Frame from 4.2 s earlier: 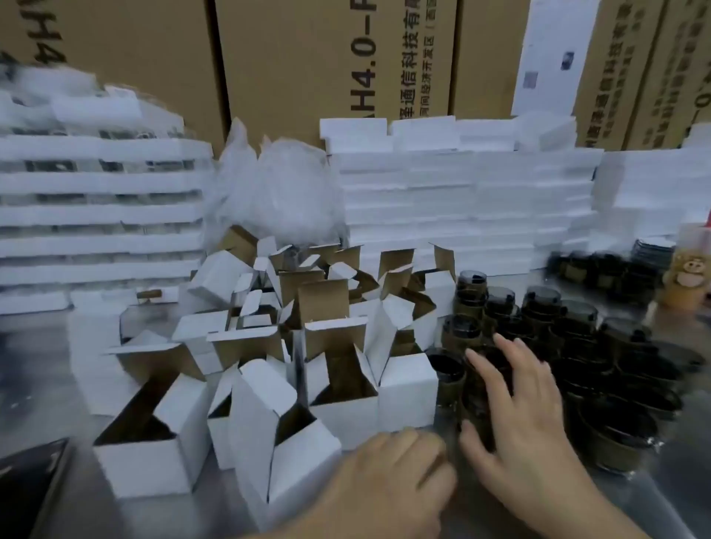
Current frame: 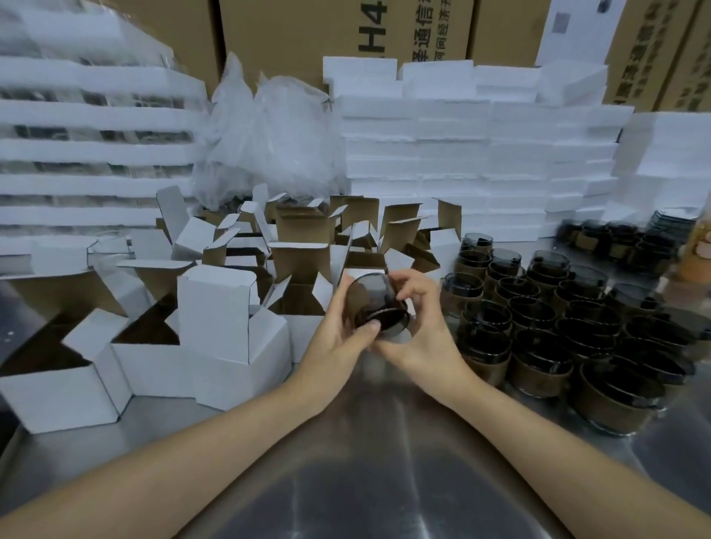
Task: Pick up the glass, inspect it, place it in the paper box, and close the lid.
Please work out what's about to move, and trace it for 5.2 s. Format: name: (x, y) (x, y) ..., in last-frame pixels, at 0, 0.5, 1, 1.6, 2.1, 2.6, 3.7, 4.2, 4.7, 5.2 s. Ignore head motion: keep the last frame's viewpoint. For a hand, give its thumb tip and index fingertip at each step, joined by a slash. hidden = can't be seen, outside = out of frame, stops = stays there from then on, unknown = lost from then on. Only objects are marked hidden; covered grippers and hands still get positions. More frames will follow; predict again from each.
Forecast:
smoked glass with brown sleeve: (377, 304) (374, 314) (362, 314) (374, 292) (385, 280) (396, 276) (390, 284) (397, 281) (411, 268) (426, 263)
right hand: (365, 335)/(395, 290) (364, 340)/(373, 287) (391, 308)/(366, 276) (402, 289)/(366, 293) (406, 284)/(361, 295) (407, 290)/(360, 301) (411, 271)/(357, 296) (398, 289)/(400, 264) (425, 276)/(421, 250) (438, 260)/(422, 252)

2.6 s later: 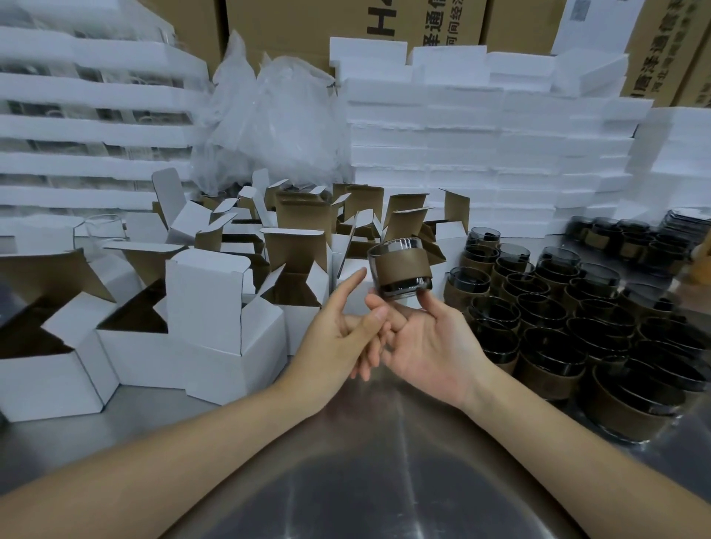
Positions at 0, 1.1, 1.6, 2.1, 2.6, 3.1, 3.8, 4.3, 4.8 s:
smoked glass with brown sleeve: (400, 268) (394, 276) (401, 273) (416, 259) (432, 255) (422, 270) (384, 273) (375, 289) (372, 306)
small white paper box: (354, 283) (354, 283) (354, 283) (369, 256) (372, 262) (373, 283) (378, 330) stops
left hand: (387, 312)/(372, 261) (374, 299)/(375, 286) (377, 328)/(357, 268) (394, 304)/(390, 250) (408, 308)/(396, 252) (391, 300)/(384, 292) (348, 303)/(351, 245) (353, 303)/(358, 249) (355, 302)/(359, 249)
right hand: (411, 283)/(361, 293) (416, 263)/(358, 288) (403, 282)/(404, 255) (431, 268)/(427, 241) (446, 252)/(428, 243) (432, 268)/(446, 233) (384, 280)/(397, 270) (375, 314)/(391, 302) (381, 302)/(381, 266)

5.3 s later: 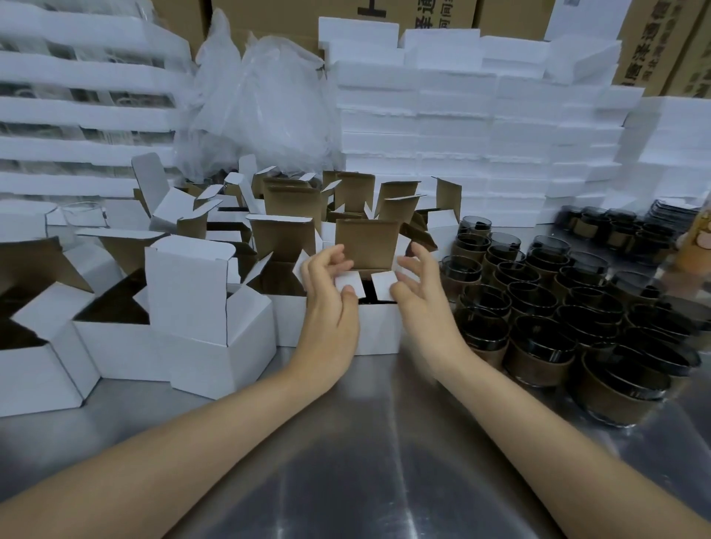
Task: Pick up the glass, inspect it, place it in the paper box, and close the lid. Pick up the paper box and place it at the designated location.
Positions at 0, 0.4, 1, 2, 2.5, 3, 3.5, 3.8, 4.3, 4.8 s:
small white paper box: (372, 318) (376, 317) (372, 311) (370, 304) (384, 284) (491, 158) (437, 188) hidden hidden hidden
small white paper box: (411, 241) (411, 241) (411, 241) (411, 241) (411, 241) (411, 241) (411, 241) (411, 241) (411, 241) (404, 257)
left hand: (346, 283)/(345, 247) (357, 278)/(362, 248) (349, 272)/(365, 269) (382, 299)/(349, 253) (349, 252)/(348, 248) (399, 304)/(393, 280) (396, 303)/(398, 270) (405, 313)/(410, 318) (392, 291)/(396, 299) (351, 291)/(359, 278)
right hand: (392, 281)/(402, 237) (399, 265)/(385, 264) (382, 276)/(374, 275) (390, 280)/(382, 271) (389, 318)/(383, 236) (503, 183)/(514, 135) (458, 203)/(452, 174) (454, 207)/(449, 209) (474, 167)/(462, 143) (378, 283)/(379, 256)

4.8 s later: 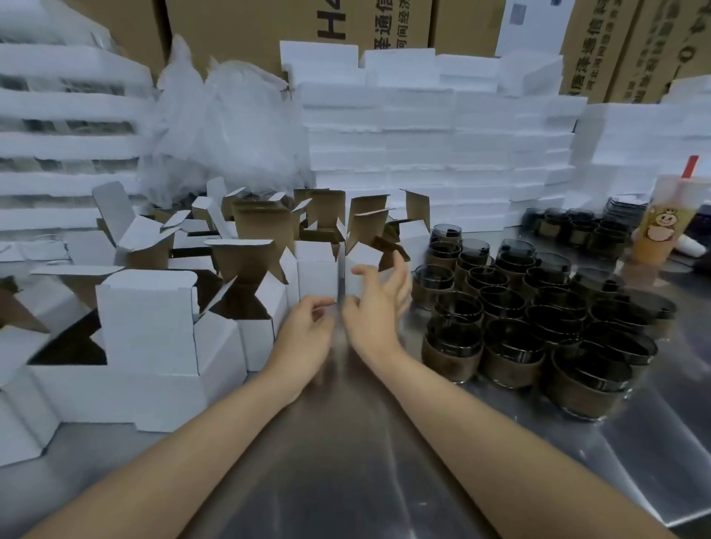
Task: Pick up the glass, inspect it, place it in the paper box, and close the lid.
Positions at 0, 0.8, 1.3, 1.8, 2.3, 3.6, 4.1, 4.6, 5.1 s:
small white paper box: (372, 272) (341, 309) (346, 315) (345, 311) (339, 301) (342, 309) (344, 324) stops
smoked glass with brown sleeve: (459, 310) (459, 310) (459, 310) (459, 310) (459, 310) (395, 255) (362, 260) (341, 289) (329, 278)
left hand: (328, 307)/(334, 294) (329, 288)/(300, 272) (302, 282)/(281, 253) (346, 303)/(314, 269) (341, 304)/(304, 266) (341, 317)/(296, 265) (342, 305)/(323, 250) (362, 313)/(329, 257) (346, 302)/(309, 243)
right hand: (354, 297)/(353, 270) (346, 278)/(340, 260) (389, 289)/(371, 273) (371, 282)/(348, 276) (360, 265)/(343, 265) (410, 236)/(406, 199) (372, 239)/(382, 210) (373, 244)/(351, 236) (345, 299)/(343, 244)

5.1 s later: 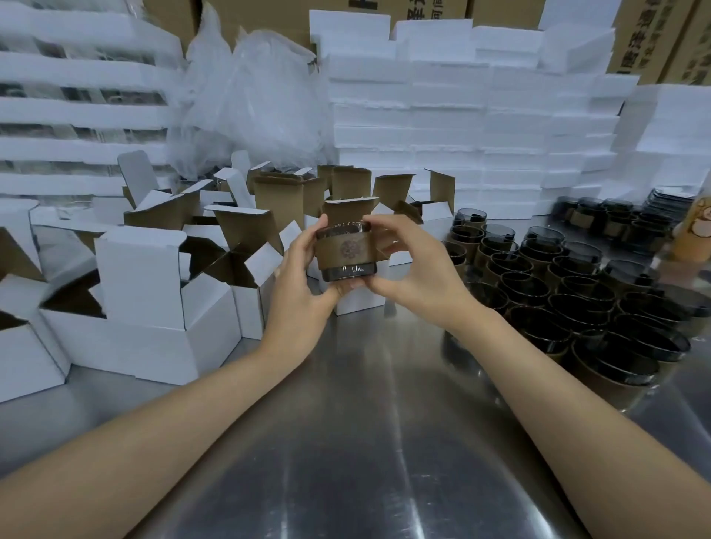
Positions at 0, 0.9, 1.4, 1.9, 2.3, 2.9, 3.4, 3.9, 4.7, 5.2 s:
smoked glass with brown sleeve: (345, 251) (351, 259) (356, 258) (357, 256) (360, 250) (358, 252) (367, 253) (365, 260) (361, 238) (358, 249)
left hand: (362, 277)/(328, 216) (360, 279)/(330, 230) (362, 281)/(331, 212) (362, 281)/(328, 215) (360, 275)/(330, 220) (362, 280)/(326, 216) (379, 289)/(341, 218) (360, 287)/(348, 228) (357, 267)/(334, 215) (352, 266)/(336, 217)
right hand: (361, 275)/(362, 220) (365, 280)/(361, 214) (370, 280)/(374, 225) (366, 281)/(371, 224) (360, 281)/(369, 222) (366, 278)/(372, 215) (378, 263)/(381, 230) (366, 287)/(365, 206) (378, 217)/(353, 239) (374, 232)/(336, 257)

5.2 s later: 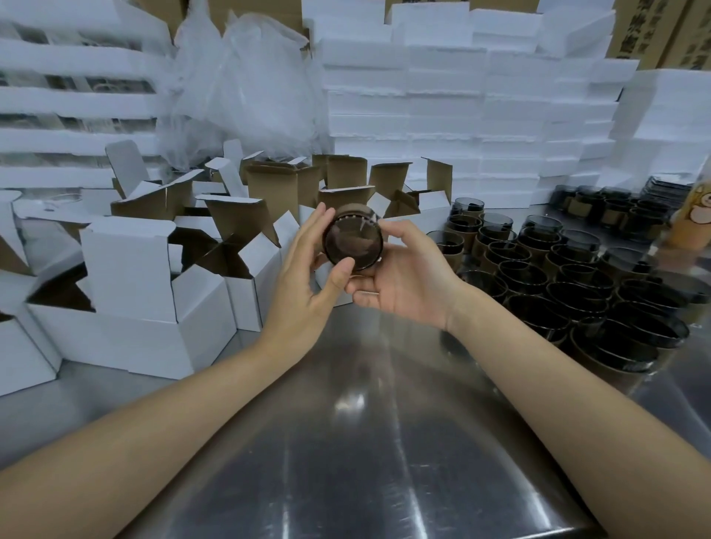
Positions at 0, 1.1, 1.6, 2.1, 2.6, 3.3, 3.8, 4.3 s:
small white paper box: (342, 286) (342, 286) (351, 270) (362, 285) (364, 294) (361, 286) (364, 287) (366, 290)
smoked glass with brown sleeve: (353, 238) (353, 246) (370, 236) (365, 240) (360, 248) (360, 260) (360, 260) hidden
left hand: (348, 256)/(331, 206) (363, 269)/(333, 204) (345, 275)/(340, 250) (350, 271)/(350, 270) (348, 273)/(348, 270) (354, 278)/(335, 216) (366, 290)/(351, 222) (363, 276)/(361, 242)
right hand: (370, 220)/(331, 247) (364, 232)/(369, 221) (383, 225)/(389, 216) (378, 233)/(385, 223) (367, 257)/(374, 246) (380, 242)/(386, 216) (385, 251)/(382, 232) (385, 251)/(392, 217)

